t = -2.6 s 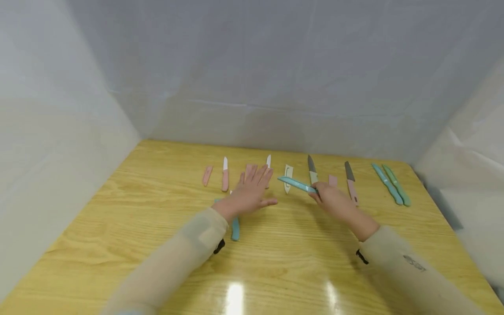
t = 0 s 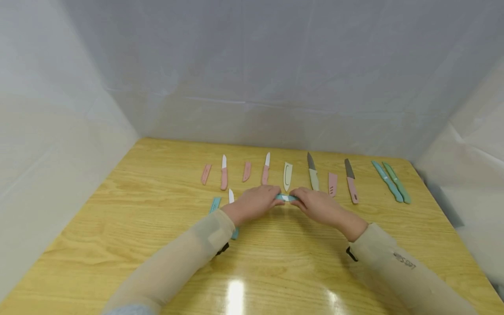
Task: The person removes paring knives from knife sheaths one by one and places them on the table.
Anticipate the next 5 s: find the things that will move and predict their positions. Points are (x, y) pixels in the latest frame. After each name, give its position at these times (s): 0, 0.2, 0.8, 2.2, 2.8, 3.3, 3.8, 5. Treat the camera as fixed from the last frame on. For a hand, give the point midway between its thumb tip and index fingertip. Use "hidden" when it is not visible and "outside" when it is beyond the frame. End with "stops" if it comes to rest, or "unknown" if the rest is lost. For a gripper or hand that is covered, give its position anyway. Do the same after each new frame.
blue paring knife with white blade: (291, 199) (291, 199) (291, 199) (293, 199) (295, 200) (295, 201) (296, 200) (300, 196)
blue knife sheath: (279, 197) (279, 198) (279, 198) (277, 198) (276, 198) (276, 199) (275, 199) (268, 193)
left hand: (273, 201) (272, 202) (273, 202) (271, 202) (270, 202) (270, 202) (270, 203) (262, 195)
right hand: (283, 199) (283, 200) (284, 201) (287, 201) (289, 201) (289, 202) (290, 202) (295, 200)

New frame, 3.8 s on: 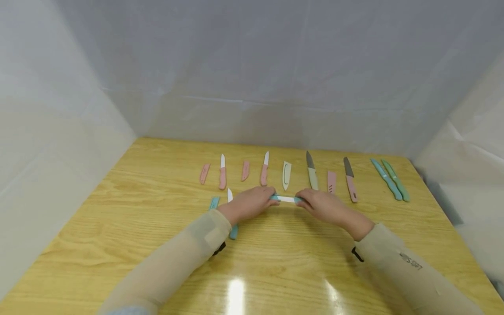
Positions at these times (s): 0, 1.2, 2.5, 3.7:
blue paring knife with white blade: (295, 199) (299, 195) (282, 212) (279, 213)
blue knife sheath: (274, 198) (267, 193) (260, 214) hidden
left hand: (269, 202) (261, 194) (255, 204) unknown
right hand: (288, 201) (294, 199) (276, 211) unknown

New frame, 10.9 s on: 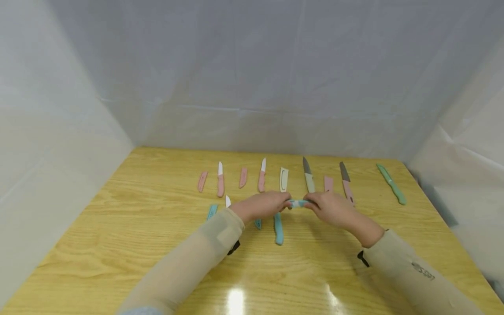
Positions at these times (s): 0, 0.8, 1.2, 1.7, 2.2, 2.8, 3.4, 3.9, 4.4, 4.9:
blue paring knife with white blade: (302, 203) (303, 203) (303, 203) (305, 204) (306, 204) (308, 203) (311, 204) (324, 197) (321, 198) (319, 211)
blue knife sheath: (291, 204) (291, 203) (291, 203) (290, 203) (290, 204) (288, 203) (286, 203) (276, 200) (289, 200) (296, 201)
left hand: (282, 206) (283, 205) (283, 205) (282, 206) (282, 206) (281, 206) (277, 206) (268, 203) (281, 202) (290, 198)
right hand: (295, 204) (296, 202) (297, 203) (299, 203) (301, 205) (303, 204) (307, 204) (319, 199) (315, 201) (309, 210)

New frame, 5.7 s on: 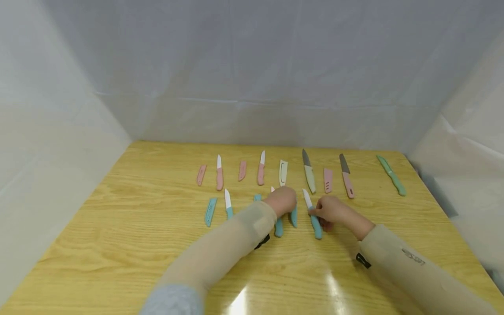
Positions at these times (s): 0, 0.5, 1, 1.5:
right hand: (304, 214) (305, 214) (313, 195) unknown

